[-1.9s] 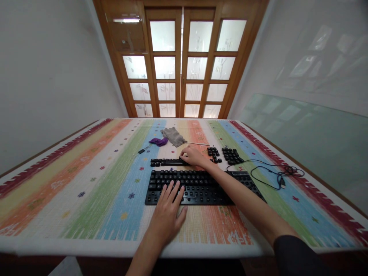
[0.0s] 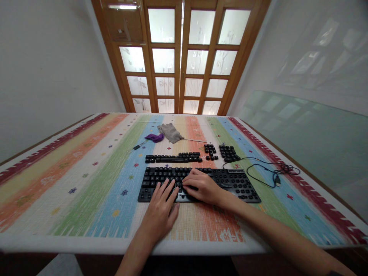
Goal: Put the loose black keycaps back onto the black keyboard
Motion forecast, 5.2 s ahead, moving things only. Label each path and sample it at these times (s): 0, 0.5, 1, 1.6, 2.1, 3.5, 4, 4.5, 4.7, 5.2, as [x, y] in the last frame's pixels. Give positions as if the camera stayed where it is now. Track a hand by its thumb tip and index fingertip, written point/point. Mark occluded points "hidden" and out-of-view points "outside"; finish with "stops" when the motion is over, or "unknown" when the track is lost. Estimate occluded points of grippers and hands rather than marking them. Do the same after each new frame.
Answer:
small black keycap: [180, 154] [180, 154] [180, 154] [180, 154] [179, 153] [189, 185] [186, 185] [186, 185] [186, 185] hidden
left hand: [176, 203]/[180, 189] [175, 202]/[181, 185] [178, 202]/[184, 185] [185, 202]/[186, 183] [184, 202]/[186, 185] [187, 207]/[193, 199] [186, 207]/[194, 195] [186, 208]/[191, 193] [188, 208]/[192, 196] [188, 207]/[192, 192]
right hand: [185, 186]/[183, 189] [185, 187]/[184, 190] [186, 188]/[185, 191] [182, 153]/[180, 154] [181, 153]/[178, 153] [191, 186]/[188, 187] [189, 189]/[188, 190] [185, 191]/[183, 190] [186, 189]/[186, 191] [186, 154]/[183, 155]

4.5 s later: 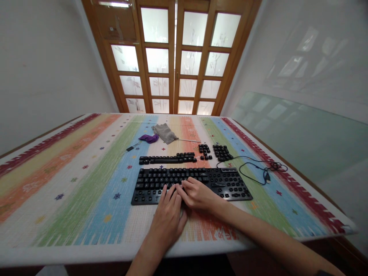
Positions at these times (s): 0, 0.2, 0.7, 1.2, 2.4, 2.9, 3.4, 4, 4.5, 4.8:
small black keycap: [178, 154] [178, 154] [178, 155] [177, 153] [187, 186] [187, 186] [187, 186] [186, 185] hidden hidden
left hand: [181, 209]/[186, 194] [183, 209]/[186, 196] [182, 208]/[187, 193] [182, 208]/[187, 195] [183, 209]/[189, 193] [185, 209]/[192, 195] [190, 203]/[192, 196] [189, 205]/[191, 192] [189, 206]/[193, 194] [188, 205]/[189, 185]
right hand: [180, 192]/[178, 191] [181, 190]/[181, 192] [180, 155]/[178, 156] [178, 154]/[176, 155] [190, 187]/[187, 188] [189, 186]/[187, 188] [190, 187]/[186, 189] [189, 188]/[186, 190] [189, 186]/[187, 188] [186, 161]/[183, 162]

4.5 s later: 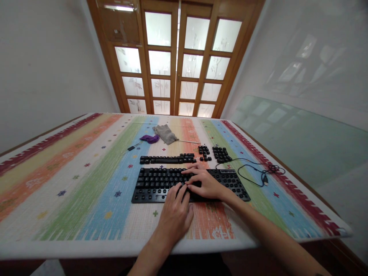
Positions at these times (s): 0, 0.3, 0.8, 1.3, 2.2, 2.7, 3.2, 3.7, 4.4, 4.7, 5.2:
small black keycap: [182, 155] [182, 155] [181, 155] [184, 156] [192, 185] [191, 184] [192, 185] hidden hidden hidden hidden
small black keycap: hidden hidden hidden hidden [185, 155] [185, 155] [185, 155] [185, 155] [185, 152] [193, 170] [199, 186]
left hand: [188, 205]/[192, 193] [187, 204]/[189, 185] [187, 202]/[189, 185] [185, 203]/[188, 186] [187, 206]/[191, 192] [187, 206]/[194, 191] [187, 206]/[195, 189] [189, 206]/[195, 194] [188, 205]/[195, 193] [187, 185]/[190, 178] [192, 187]/[195, 183]
right hand: [188, 185]/[186, 188] [186, 162]/[183, 162] [183, 154]/[181, 156] [185, 157]/[184, 156] [194, 186]/[190, 188] [193, 187]/[190, 190] [194, 190]/[191, 194] [190, 157]/[187, 158] [185, 151]/[183, 150] [194, 169]/[193, 168] [199, 185]/[196, 188]

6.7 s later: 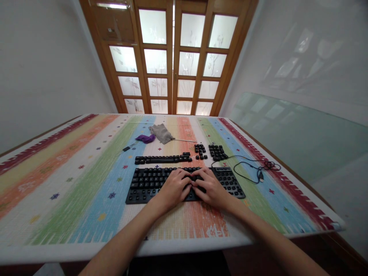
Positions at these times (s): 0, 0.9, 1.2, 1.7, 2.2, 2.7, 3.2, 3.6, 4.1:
wide black Enter keycap: [186, 153] [187, 154] [187, 153] [187, 153] [196, 162] [200, 182] stops
left hand: [190, 185]/[192, 186] [196, 194]/[196, 179] [196, 195]/[196, 179] [196, 194]/[197, 179] [189, 185]/[192, 172] [196, 187]/[199, 182] [195, 186]/[199, 185] [197, 184]/[200, 185] [198, 184]/[199, 186]
right hand: [194, 186]/[192, 188] [192, 154]/[188, 152] [192, 154]/[188, 154] [191, 154]/[188, 155] [201, 164]/[198, 162] [206, 184]/[202, 184] stops

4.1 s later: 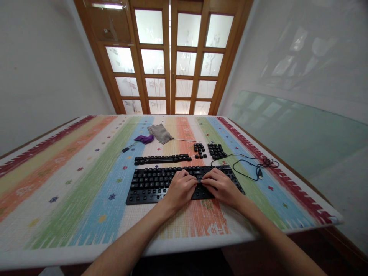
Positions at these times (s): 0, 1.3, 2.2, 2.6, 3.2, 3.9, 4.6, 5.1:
long black Shift keycap: [139, 158] [139, 158] [140, 158] [139, 158] [138, 157] [137, 157] [130, 162] [129, 164]
left hand: [197, 183]/[199, 185] [162, 170]/[165, 169] [139, 155]/[138, 159] [139, 156]/[137, 159] [139, 155]/[138, 156] [136, 159]/[140, 158] [135, 167]/[137, 166] [134, 170]/[135, 171]
right hand: [205, 183]/[200, 185] [188, 185]/[181, 179] [172, 198]/[164, 175] unknown

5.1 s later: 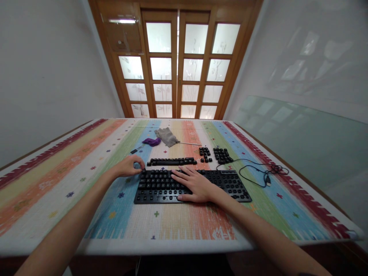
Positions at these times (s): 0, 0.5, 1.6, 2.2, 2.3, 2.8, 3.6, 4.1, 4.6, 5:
long black Shift keycap: [137, 165] [138, 162] [136, 160] [137, 162] [137, 162] [136, 161] [133, 160] [131, 165] [140, 189] [140, 191]
left hand: [142, 171]/[142, 171] [144, 165]/[144, 165] [139, 163]/[139, 158] [144, 166]/[146, 162] [145, 166]/[145, 163] [146, 167]/[141, 165] [137, 163]/[136, 161] [132, 165]/[131, 165] [138, 189]/[140, 189] [139, 190]/[140, 190]

